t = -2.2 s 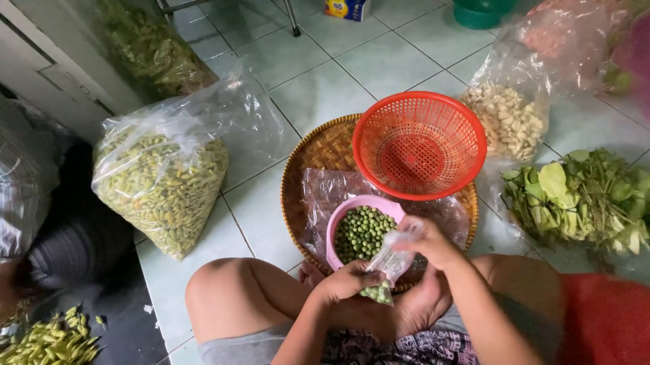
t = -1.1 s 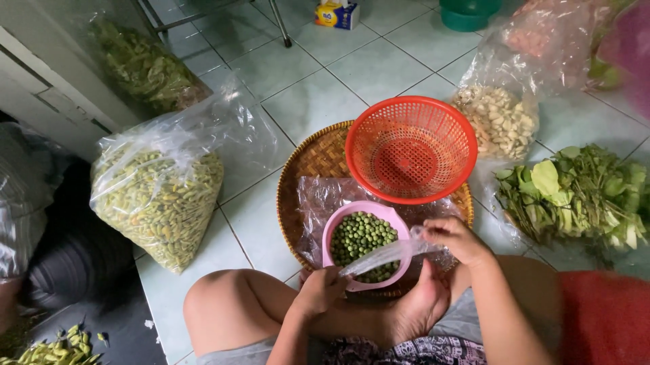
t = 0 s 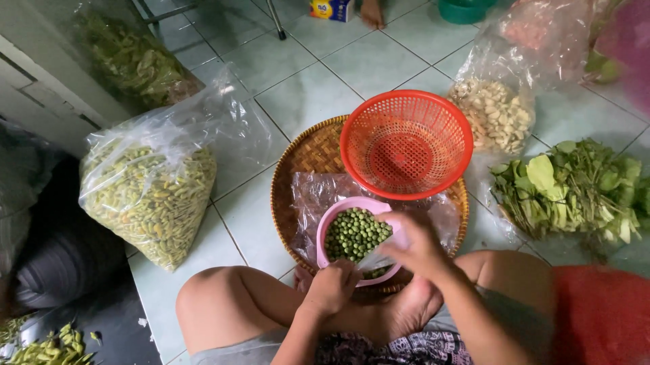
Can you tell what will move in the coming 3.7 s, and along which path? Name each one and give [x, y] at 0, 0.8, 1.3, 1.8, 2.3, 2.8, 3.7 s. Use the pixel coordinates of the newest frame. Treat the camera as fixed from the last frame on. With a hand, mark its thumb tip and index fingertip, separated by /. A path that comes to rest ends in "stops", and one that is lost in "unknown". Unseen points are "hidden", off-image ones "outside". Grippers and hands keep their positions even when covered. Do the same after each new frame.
small clear bag of green berries: [372, 262] [367, 250] [333, 239] [362, 256] [363, 261] [358, 256] [356, 255]
left hand: [356, 276]/[350, 279] [344, 248]/[367, 249] [349, 253]/[340, 251] [356, 264]/[358, 250] [360, 275]/[372, 267] [359, 264]/[361, 258] [358, 264]/[359, 258]
right hand: [381, 248]/[379, 218] [354, 277]/[359, 278] [374, 265]/[374, 262] [373, 247]/[371, 246] [370, 254]/[366, 247] [364, 262]/[362, 251] [366, 253]/[362, 243]

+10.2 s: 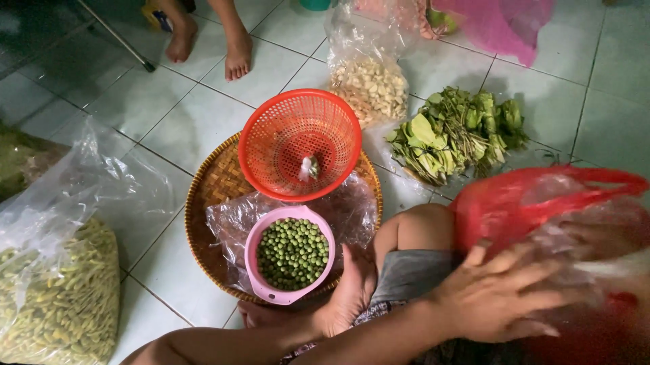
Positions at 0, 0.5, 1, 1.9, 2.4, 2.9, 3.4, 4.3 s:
small clear plastic bag: hidden [451, 279] [414, 248] [366, 271] [286, 256] [315, 280] [290, 288] [279, 270]
bunch of clear plastic bags: [579, 243] [597, 184] [620, 108] [395, 170] [362, 185] stops
red plastic bag: [543, 238] [529, 250] [557, 268] [488, 258] stops
crumpled clear plastic bag: hidden hidden hidden [376, 221] [354, 215] [348, 220] stops
left hand: [550, 319]/[566, 274] [509, 269]/[506, 201] [516, 318]/[536, 299] [327, 305]/[336, 306] [287, 285]/[290, 279] [285, 294]/[286, 282] [243, 291]/[248, 283] [213, 296]/[214, 293]

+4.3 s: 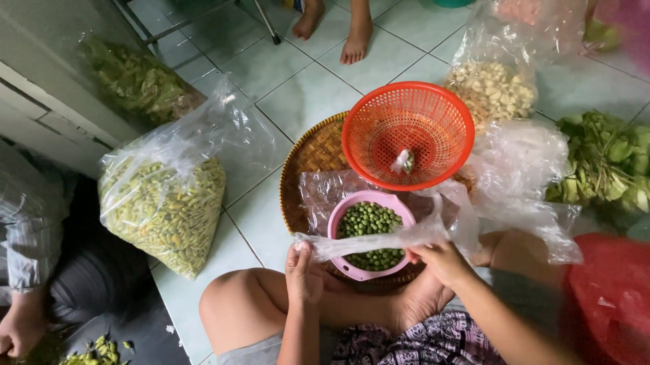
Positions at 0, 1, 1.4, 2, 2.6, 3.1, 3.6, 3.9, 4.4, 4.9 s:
small clear plastic bag: [366, 243] [337, 235] [352, 238] [353, 239] [355, 245] [362, 253] [359, 252] [359, 250] [359, 253] [368, 250]
left hand: [303, 248]/[304, 245] [362, 265]/[359, 261] [350, 258]/[349, 253] [362, 265]/[358, 254] [363, 271]/[356, 265] [360, 270]/[354, 262] [353, 264]/[352, 264] [370, 266]/[359, 269] [351, 260]/[353, 254] [361, 268]/[362, 253]
right hand: [410, 246]/[405, 246] [375, 253]/[376, 246] [368, 264]/[364, 252] [373, 251]/[371, 243] [373, 255]/[374, 247] [380, 260]/[373, 243] [379, 261]/[369, 265] [380, 258]/[378, 252] [374, 255]/[366, 255] [375, 262]/[369, 243]

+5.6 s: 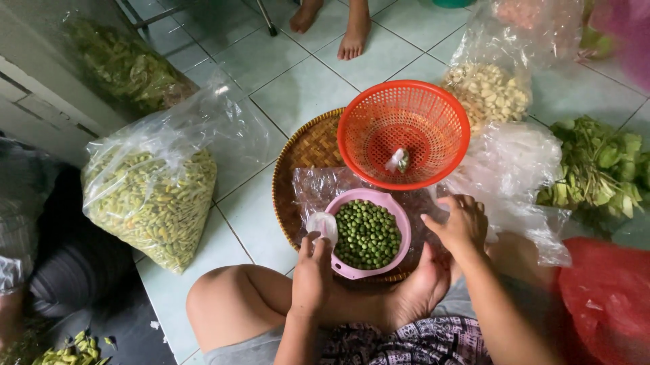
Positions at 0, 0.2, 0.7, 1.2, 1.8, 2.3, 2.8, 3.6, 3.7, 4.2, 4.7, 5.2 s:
small clear plastic bag: [321, 228] [323, 231] [324, 225] [343, 233] [352, 239] [352, 239] [351, 232] [344, 231] [346, 230] [352, 232] [359, 236] [353, 242]
left hand: [331, 253]/[330, 242] [330, 254]/[333, 237] [331, 245]/[334, 238] [346, 253]/[348, 247] [362, 256]/[361, 252] [365, 255]/[361, 254] [362, 253]/[361, 251] [348, 248]/[342, 237] [346, 248]/[340, 233] [348, 249]/[347, 248] [360, 254]/[357, 246] [360, 251]/[360, 247]
right hand: [423, 217]/[439, 202] [397, 217]/[399, 207] [346, 247]/[348, 237] [363, 208]/[366, 214] [374, 200]/[371, 211] [368, 206]/[357, 228] [357, 221]/[354, 217] [369, 251]/[368, 234] [366, 253]/[365, 237] [364, 249]/[364, 241] [373, 214]/[368, 209] [357, 239]/[348, 242]

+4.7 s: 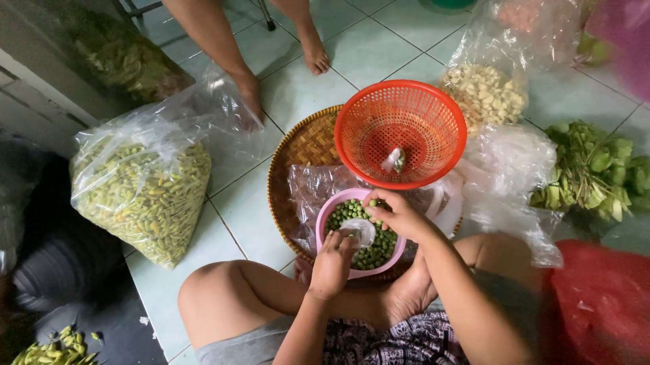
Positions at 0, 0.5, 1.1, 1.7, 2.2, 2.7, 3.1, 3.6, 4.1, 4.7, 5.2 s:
small clear plastic bag: [356, 233] [350, 239] [354, 232] [348, 243] [371, 264] [359, 273] [369, 231] [316, 230] [357, 257] [363, 247] [360, 251]
left hand: [356, 250]/[354, 243] [357, 247]/[357, 243] [352, 243]/[355, 237] [370, 264]/[362, 249] [366, 276]/[373, 288] [361, 268]/[369, 270] [352, 242]/[360, 252] [317, 233]/[325, 242] [353, 258]/[349, 250] [366, 261]/[371, 256] [353, 256]/[359, 244]
right hand: [371, 211]/[366, 206] [355, 235]/[346, 238] [367, 243]/[357, 232] [344, 227]/[350, 234] [423, 170]/[421, 165] [359, 272]/[346, 238] [364, 243]/[364, 244] [373, 264]/[373, 262] [363, 252]/[362, 251] [369, 244]/[372, 236] [362, 252]/[362, 241]

